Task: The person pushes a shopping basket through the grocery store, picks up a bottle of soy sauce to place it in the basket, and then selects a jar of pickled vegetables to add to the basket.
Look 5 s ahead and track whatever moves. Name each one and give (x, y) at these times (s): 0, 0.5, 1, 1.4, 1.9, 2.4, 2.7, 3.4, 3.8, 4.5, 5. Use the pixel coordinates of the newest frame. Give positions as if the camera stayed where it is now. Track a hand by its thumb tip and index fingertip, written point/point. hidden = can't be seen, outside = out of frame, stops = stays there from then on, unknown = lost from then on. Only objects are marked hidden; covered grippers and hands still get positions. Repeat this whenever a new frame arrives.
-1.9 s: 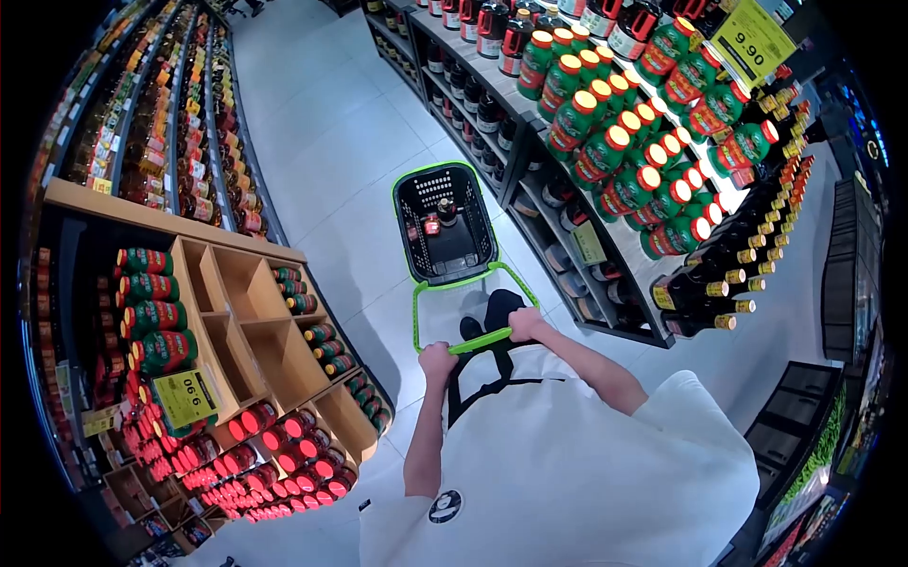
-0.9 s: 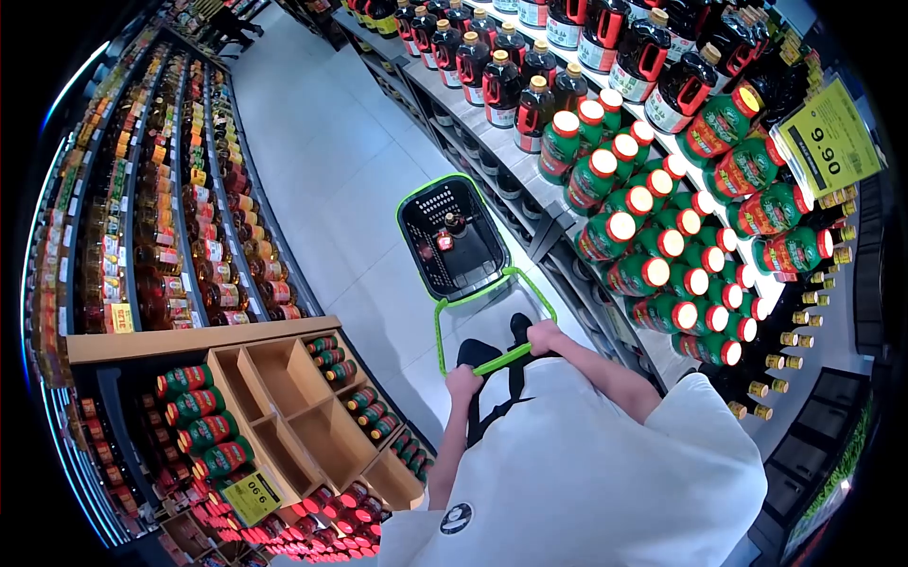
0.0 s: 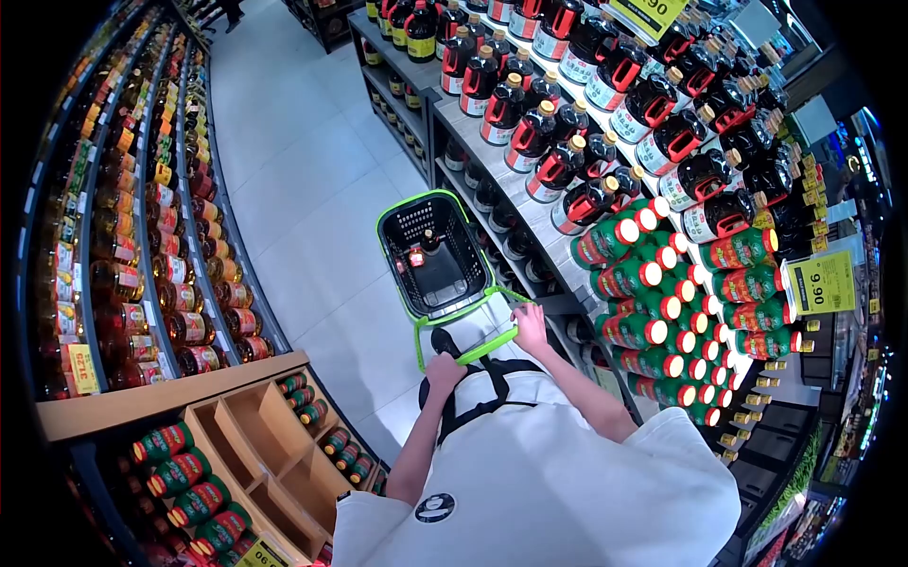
black shopping basket with green rim and handle: (436, 258) (426, 244) (425, 211) (418, 214) (411, 213) (409, 216) (409, 215) (411, 212) (424, 195) (435, 191) (418, 191)
dark soy sauce bottle with gold cap: (430, 241) (425, 231) (421, 212) (416, 210) (413, 209) (411, 211) (411, 210) (411, 208) (419, 201) (426, 197) (418, 198)
left hand: (461, 367)/(448, 366) (455, 339)/(446, 343) (466, 275)/(457, 269) (720, 100)/(754, 114) unknown
right hand: (514, 330)/(515, 318) (502, 288)/(500, 283) (498, 274)/(501, 272) (503, 271)/(504, 269) (501, 268)/(504, 267) (501, 271)/(504, 269) (499, 269)/(502, 267) (499, 266)/(503, 264) (496, 252)/(499, 250) (485, 240)/(487, 239) (469, 223)/(467, 222)

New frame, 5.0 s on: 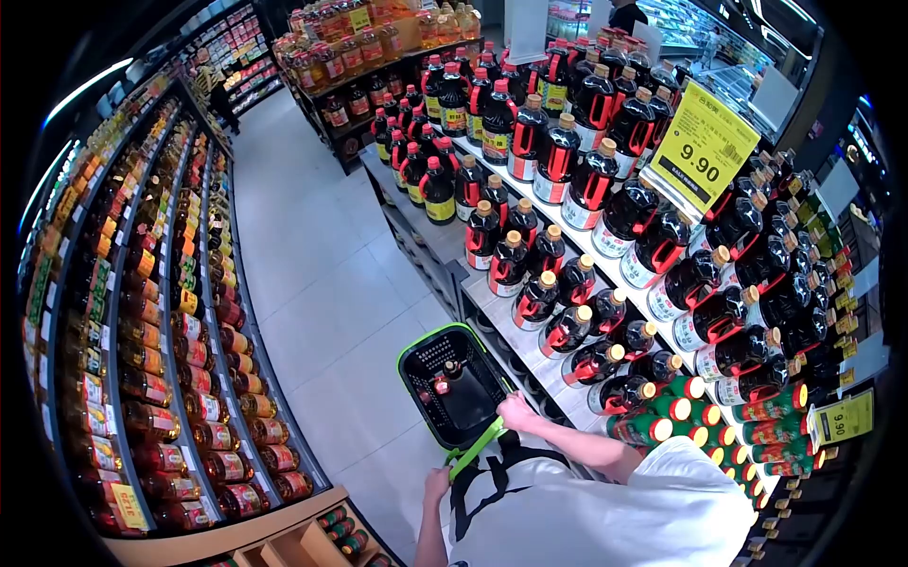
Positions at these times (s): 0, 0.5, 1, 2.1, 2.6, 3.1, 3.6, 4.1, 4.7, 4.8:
black shopping basket with green rim and handle: (454, 387) (445, 389) (422, 364) (404, 310) (394, 307) (401, 310) (412, 325) (414, 335) stops
dark soy sauce bottle with gold cap: (453, 370) (448, 376) (427, 350) (412, 314) stops
left hand: (456, 469)/(450, 476) (428, 444)/(427, 464) (410, 415)/(413, 435) (378, 326)/(376, 334) (362, 309)/(360, 314) (351, 291)/(352, 291) (361, 300)/(360, 297) (370, 311)/(363, 305) stops
right hand: (507, 422)/(505, 419) (488, 405)/(482, 398) (471, 377)/(468, 369) (427, 301)/(424, 295) (400, 293)/(407, 270) (415, 388)/(418, 394) (422, 375)/(427, 376) (407, 343)/(408, 345) (408, 317)/(413, 310) (410, 317)/(414, 312)

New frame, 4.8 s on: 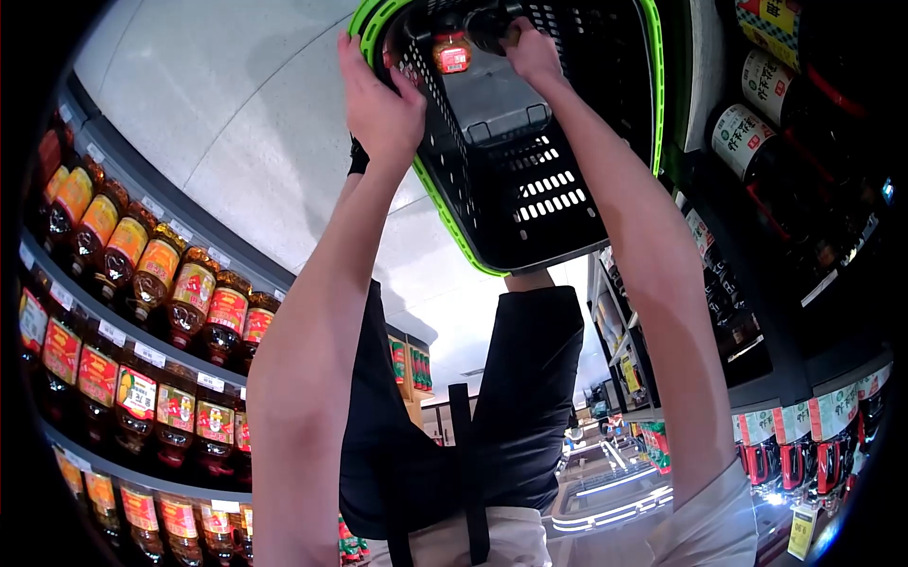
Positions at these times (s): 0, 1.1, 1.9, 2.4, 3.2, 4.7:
dark soy sauce bottle with gold cap: (492, 30) (496, 38) (510, 112) (564, 209) (712, 533) hidden
left hand: (397, 70)/(356, 39) (401, 74)/(362, 40) (399, 60)/(354, 26) (452, 180)/(405, 144) (718, 527)/(727, 486) unknown
right hand: (501, 43)/(516, 27) (508, 52)/(525, 55) (520, 134)/(533, 142) (572, 263)/(577, 273) outside/(676, 556) unknown

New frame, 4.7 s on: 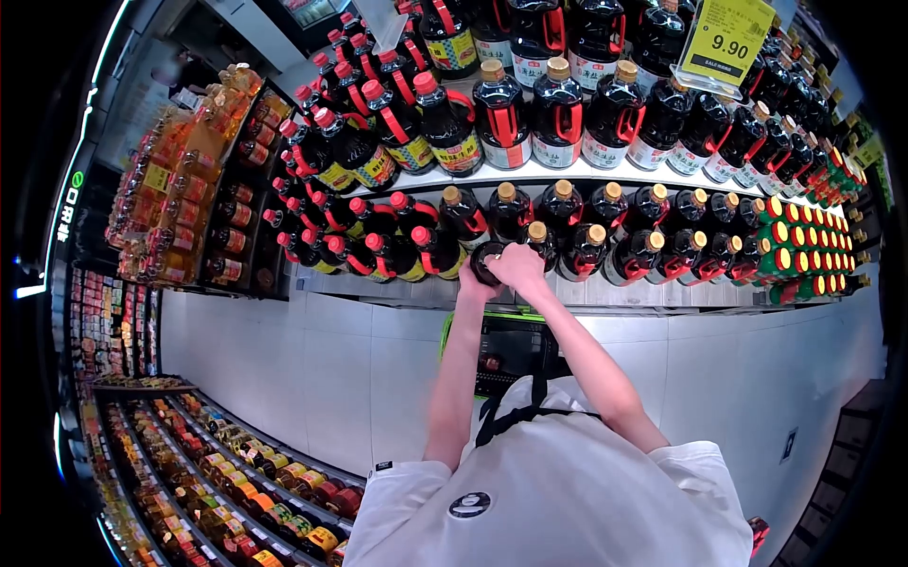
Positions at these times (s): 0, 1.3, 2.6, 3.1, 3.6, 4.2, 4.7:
dark soy sauce bottle with gold cap: (490, 264) (481, 250) (479, 242) (482, 245) (487, 254) (513, 237) (488, 253)
left hand: (472, 256)/(492, 251) (501, 261)/(492, 264) (505, 257)/(473, 258) (493, 270)/(457, 254) (479, 406)/(466, 398) (477, 428)/(480, 429) (453, 398)/(451, 400)
right hand: (490, 260)/(508, 267) (469, 225)/(483, 235) (472, 218)/(485, 234) (471, 217)/(485, 227) (468, 216)/(488, 227) (485, 208)/(500, 236) (474, 361)/(485, 366)

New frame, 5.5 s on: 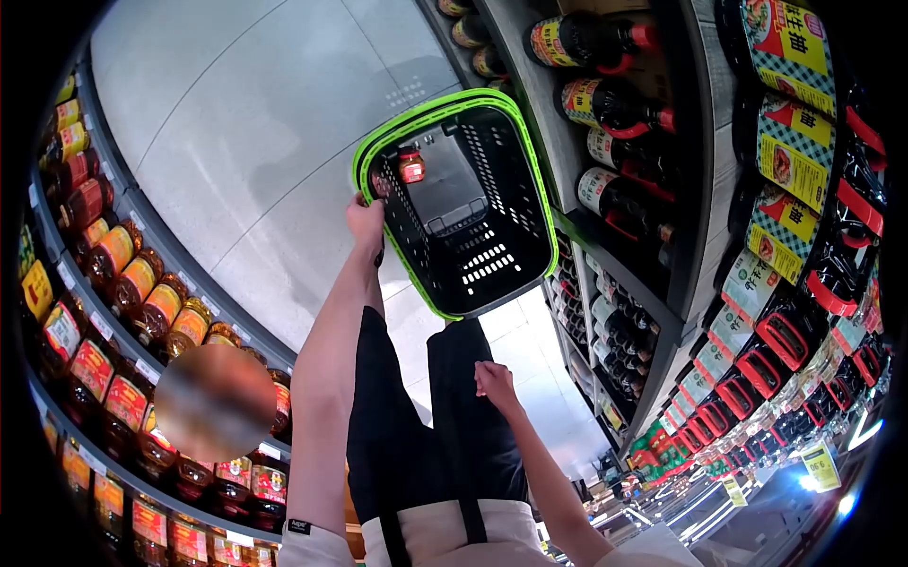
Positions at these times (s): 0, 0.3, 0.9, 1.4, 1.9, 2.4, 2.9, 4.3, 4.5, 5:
black shopping basket with green rim and handle: (457, 203) (458, 204) (480, 243) (513, 292) (474, 280) (421, 231) (369, 156) outside outside hidden
left hand: (380, 201)/(371, 194) (380, 197)/(375, 205) (450, 406)/(442, 404) (496, 438)/(482, 432) (464, 437)/(448, 425) (419, 435)/(394, 422) (328, 430)/(328, 414) (78, 197)/(92, 193) unknown
right hand: (478, 363)/(478, 382) (480, 364)/(479, 383) (599, 447)/(618, 430) (608, 399)/(605, 392) (561, 406)/(555, 400) (587, 414)/(585, 404) (527, 435)/(548, 430) outside unknown

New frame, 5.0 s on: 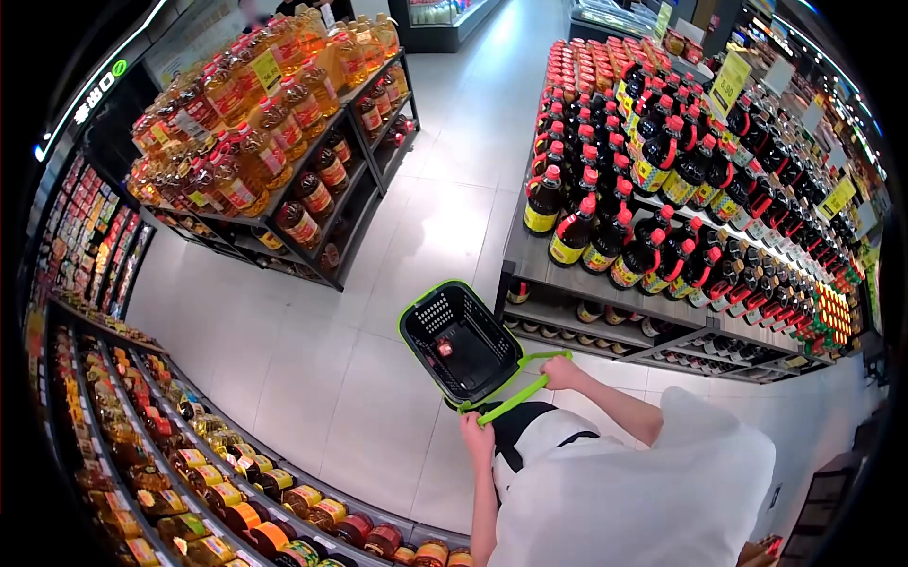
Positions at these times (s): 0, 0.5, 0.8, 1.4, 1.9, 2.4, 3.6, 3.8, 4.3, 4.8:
black shopping basket with green rim and handle: (461, 344) (432, 289) (421, 268) (397, 231) (395, 202) (421, 169) (452, 117) (456, 110) (470, 100) (493, 95)
left hand: (485, 422)/(480, 419) (433, 376)/(427, 369) (398, 350)/(395, 346) (350, 305)/(348, 301) (338, 270)/(337, 266) (350, 229)/(353, 226) (395, 140)/(397, 140) (402, 133)/(405, 133) (428, 111)/(428, 112) (451, 98)/(448, 98)
right hand: (543, 385)/(546, 379) (486, 365)/(490, 360) (451, 351)/(455, 348) (391, 319)/(398, 317) (370, 290)/(378, 292) (384, 246)/(390, 247) (419, 154)/(425, 156) (426, 143)/(430, 146) (453, 125)/(456, 126) (479, 113)/(480, 113)

